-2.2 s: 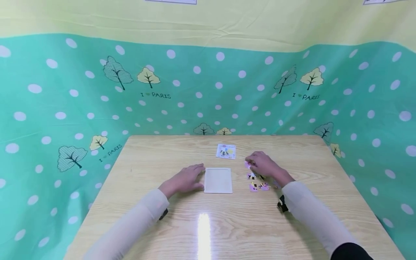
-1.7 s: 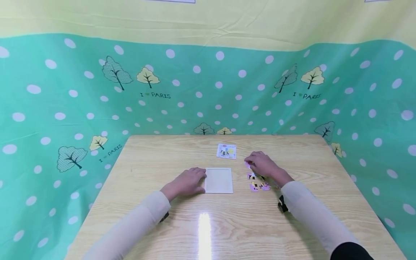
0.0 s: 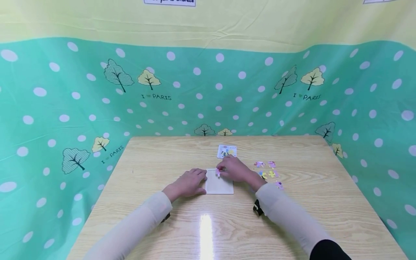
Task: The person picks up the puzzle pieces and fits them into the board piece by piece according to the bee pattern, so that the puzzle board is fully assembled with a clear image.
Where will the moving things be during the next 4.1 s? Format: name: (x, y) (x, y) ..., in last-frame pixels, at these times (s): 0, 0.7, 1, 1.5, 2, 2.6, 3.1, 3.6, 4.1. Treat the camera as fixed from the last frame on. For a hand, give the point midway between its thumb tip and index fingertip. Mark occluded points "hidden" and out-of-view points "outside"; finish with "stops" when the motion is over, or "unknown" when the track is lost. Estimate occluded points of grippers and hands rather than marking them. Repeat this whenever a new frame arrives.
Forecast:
pink corner puzzle piece with red spot: (218, 173) (210, 174) stops
right hand: (215, 173) (208, 174) (208, 174) (209, 174) (225, 168) (249, 165) (258, 165) stops

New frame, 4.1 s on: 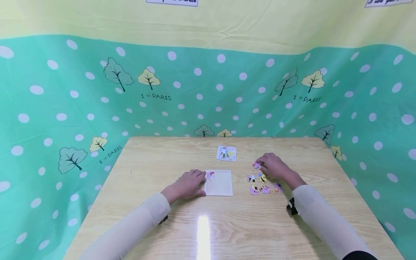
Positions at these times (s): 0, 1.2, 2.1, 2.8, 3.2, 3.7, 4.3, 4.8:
pink and white edge puzzle piece: (257, 166) (234, 169) (219, 175) stops
right hand: (257, 166) (233, 170) (217, 175) (215, 176) (215, 177) (221, 171) (236, 167) (248, 165)

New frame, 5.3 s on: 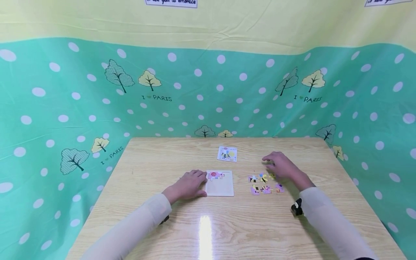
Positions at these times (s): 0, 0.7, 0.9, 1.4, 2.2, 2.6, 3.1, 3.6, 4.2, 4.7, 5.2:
pink corner puzzle piece with flower: hidden (272, 167) (272, 167) (270, 165) (252, 167) (240, 171) (230, 174) stops
right hand: (263, 164) (271, 167) (271, 167) (269, 166) (250, 168) (238, 171) (227, 175) stops

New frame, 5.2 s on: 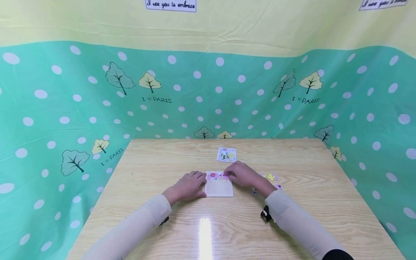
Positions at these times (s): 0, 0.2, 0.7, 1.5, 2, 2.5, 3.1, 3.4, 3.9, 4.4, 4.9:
puzzle piece with bee tail and pale wing: hidden hidden hidden (251, 180) (250, 179) (240, 178) (224, 182) (219, 182) (212, 184) stops
right hand: (224, 177) (228, 175) (242, 175) (249, 181) (248, 180) (237, 179) (221, 181) (216, 182) (210, 184) stops

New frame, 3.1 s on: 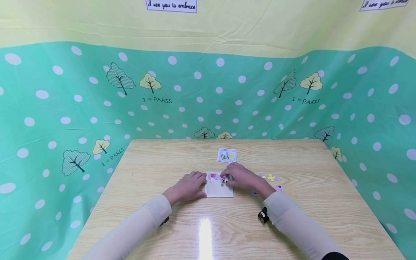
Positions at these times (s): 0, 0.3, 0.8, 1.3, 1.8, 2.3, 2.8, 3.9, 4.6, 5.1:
puzzle piece with bee tail and pale wing: (224, 182) (219, 183) (213, 184) stops
right hand: (222, 182) (216, 182) (210, 184) (208, 185) (209, 186) (215, 180) (227, 176) (257, 176) (261, 180) (260, 179)

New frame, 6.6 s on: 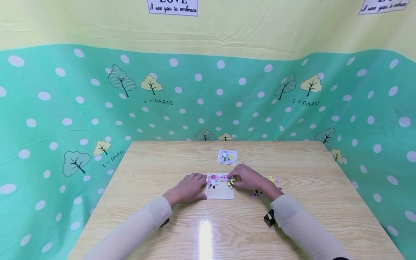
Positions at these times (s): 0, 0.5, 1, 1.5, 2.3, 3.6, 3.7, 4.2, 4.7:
yellow, black and blue puzzle piece: (231, 183) (222, 185) stops
right hand: (229, 183) (220, 185) (217, 185) (216, 185) (226, 179) (269, 176) stops

